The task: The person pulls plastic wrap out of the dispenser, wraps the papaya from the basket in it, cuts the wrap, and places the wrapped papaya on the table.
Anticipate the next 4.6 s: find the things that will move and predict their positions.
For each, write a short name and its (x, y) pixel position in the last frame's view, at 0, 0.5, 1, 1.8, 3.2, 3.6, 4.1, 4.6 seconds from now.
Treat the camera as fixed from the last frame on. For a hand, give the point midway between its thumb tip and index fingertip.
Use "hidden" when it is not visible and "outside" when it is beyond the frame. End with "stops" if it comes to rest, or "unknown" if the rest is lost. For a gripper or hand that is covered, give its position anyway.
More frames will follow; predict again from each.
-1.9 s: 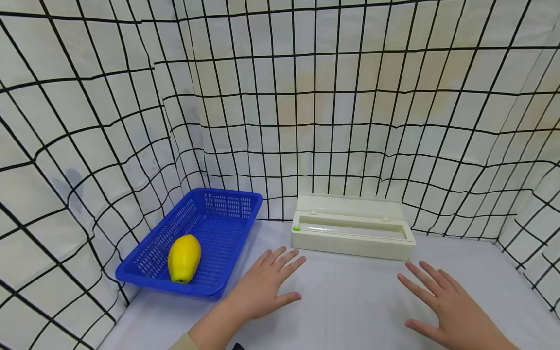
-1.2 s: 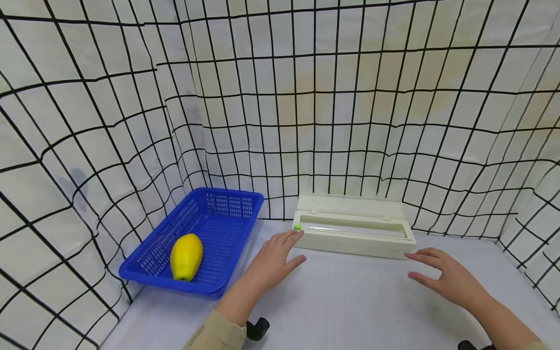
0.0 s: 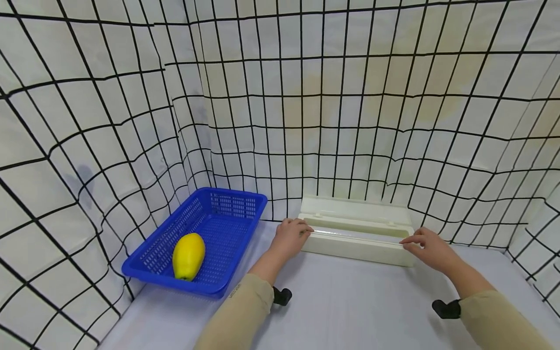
clear plastic wrap: (358, 237) (357, 236) (358, 235) (355, 233) (356, 228) (357, 225) (359, 222) (358, 220)
left hand: (301, 231) (302, 228) (302, 227) (303, 220) (300, 217) (301, 214) (301, 210) (300, 205)
right hand: (390, 246) (389, 242) (392, 237) (383, 239) (393, 223) (396, 218) (400, 212) (403, 206)

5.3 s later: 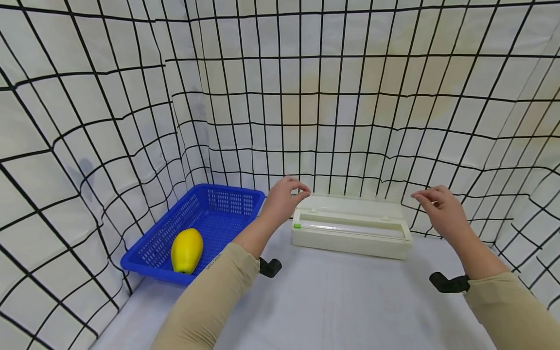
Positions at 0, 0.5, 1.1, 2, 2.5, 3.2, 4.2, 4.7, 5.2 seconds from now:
clear plastic wrap: (356, 212) (359, 209) (362, 206) (366, 218) (367, 248) (358, 279) stops
left hand: (299, 193) (303, 185) (302, 179) (302, 201) (296, 258) (289, 315) (291, 320) (291, 323) (287, 321)
right hand: (403, 196) (411, 190) (416, 184) (436, 209) (437, 269) (413, 338) outside outside (407, 338)

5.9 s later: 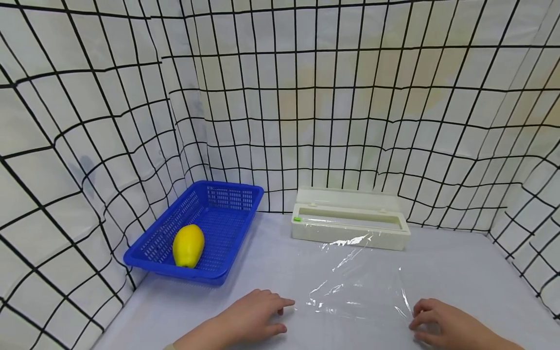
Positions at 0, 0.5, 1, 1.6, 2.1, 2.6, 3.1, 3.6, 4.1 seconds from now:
left hand: (280, 316) (272, 307) (236, 263) (202, 226) (187, 228) (179, 233) (181, 236) (188, 240) (190, 243)
right hand: (402, 335) (400, 323) (396, 278) (392, 240) (393, 234) stops

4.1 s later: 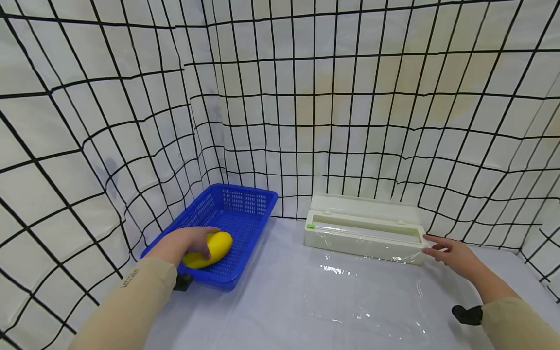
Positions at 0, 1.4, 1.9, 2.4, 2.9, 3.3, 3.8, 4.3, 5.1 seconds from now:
yellow papaya: (208, 250) (303, 237) (352, 257) (366, 268) (365, 270) (363, 270) stops
left hand: (204, 245) (292, 235) (338, 255) (351, 264) (352, 265) (348, 262) (312, 292) (295, 313) (297, 304)
right hand: (411, 244) (411, 243) (410, 243) (410, 242) (411, 242) (418, 241) (403, 283) (409, 341) (412, 339)

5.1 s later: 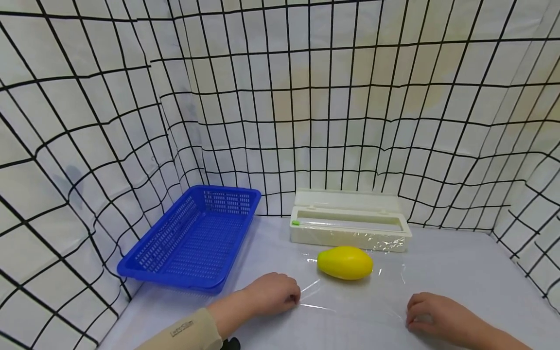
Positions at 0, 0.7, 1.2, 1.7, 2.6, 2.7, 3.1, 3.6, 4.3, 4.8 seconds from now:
clear plastic wrap: (352, 276) (352, 261) (351, 257) (351, 258) (354, 260) (354, 260) (350, 259) (346, 256) (345, 253) (347, 251)
left hand: (284, 303) (287, 272) (292, 255) (292, 251) (325, 264) (324, 263) (324, 262) (323, 259) (323, 258) (325, 251)
right hand: (397, 327) (398, 283) (391, 256) (386, 256) (388, 248) (389, 243) (348, 255) (340, 261) (338, 256) (341, 250)

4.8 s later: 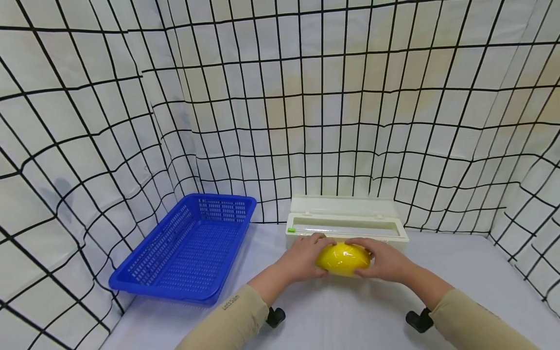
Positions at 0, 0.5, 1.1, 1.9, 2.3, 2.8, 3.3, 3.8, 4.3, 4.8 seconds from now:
yellow papaya: (342, 259) (343, 255) (347, 252) (346, 247) (344, 241) (342, 238) stops
clear plastic wrap: (344, 257) (345, 254) (348, 250) (347, 245) (345, 240) (343, 237) (342, 235) stops
left hand: (322, 257) (323, 255) (328, 253) (328, 245) (326, 239) (320, 236) (313, 229) (328, 236) stops
right hand: (337, 256) (338, 252) (339, 246) (337, 246) (337, 240) (335, 236) (336, 233) (337, 232) (345, 226) (340, 233)

